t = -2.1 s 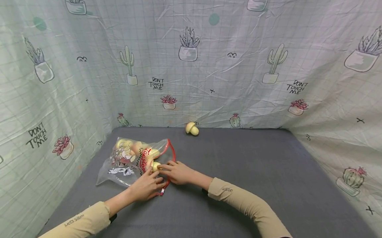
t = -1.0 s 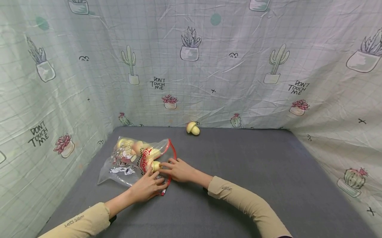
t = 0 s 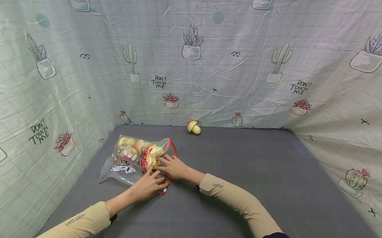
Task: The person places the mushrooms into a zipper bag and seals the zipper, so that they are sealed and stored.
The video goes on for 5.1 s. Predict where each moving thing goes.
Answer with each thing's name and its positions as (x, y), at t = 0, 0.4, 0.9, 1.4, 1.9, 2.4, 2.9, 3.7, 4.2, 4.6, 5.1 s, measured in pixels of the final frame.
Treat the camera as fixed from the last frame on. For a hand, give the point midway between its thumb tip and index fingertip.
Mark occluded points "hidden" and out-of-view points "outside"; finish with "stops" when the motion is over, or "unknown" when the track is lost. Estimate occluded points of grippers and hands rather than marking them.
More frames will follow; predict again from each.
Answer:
right hand: (156, 171) (155, 170) (155, 169) (156, 169) (162, 168) (173, 162) (183, 151) (190, 137) (188, 132) stops

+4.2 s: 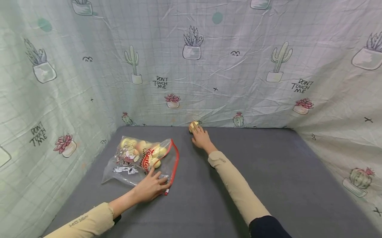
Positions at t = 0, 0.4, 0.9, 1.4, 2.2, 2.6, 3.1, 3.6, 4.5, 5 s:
yellow toy mushroom with orange cap: (194, 127) (194, 127) (193, 128) (192, 130) (193, 137) (197, 136) (197, 139) (195, 146) (180, 159) (172, 160)
right hand: (190, 132) (191, 130) (192, 131) (190, 133) (191, 137) (194, 137) (194, 140) (192, 147) (177, 161) (169, 161)

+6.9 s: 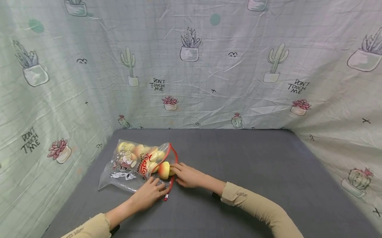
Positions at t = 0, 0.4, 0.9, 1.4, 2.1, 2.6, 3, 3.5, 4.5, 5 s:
yellow toy mushroom with orange cap: (166, 171) (166, 171) (162, 171) (161, 171) (161, 171) (158, 171) (157, 171) stops
right hand: (171, 175) (172, 177) (168, 179) (170, 179) (170, 179) (167, 179) (165, 179) (164, 180) (162, 176) (166, 177)

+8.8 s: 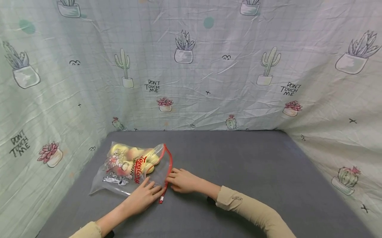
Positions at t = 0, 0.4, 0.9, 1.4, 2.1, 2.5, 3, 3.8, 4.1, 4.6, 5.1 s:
left hand: (159, 195) (156, 195) (153, 198) (151, 201) (148, 200) (151, 201) (153, 197) stops
right hand: (166, 185) (166, 190) (164, 196) (162, 200) (160, 199) (158, 196) (156, 195) stops

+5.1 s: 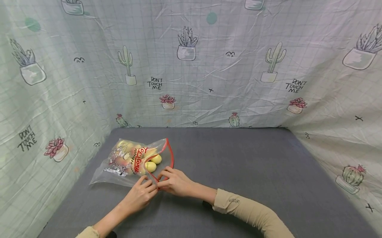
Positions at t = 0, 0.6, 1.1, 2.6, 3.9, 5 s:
right hand: (157, 190) (156, 190) (157, 188) (157, 185) (158, 181) (158, 175)

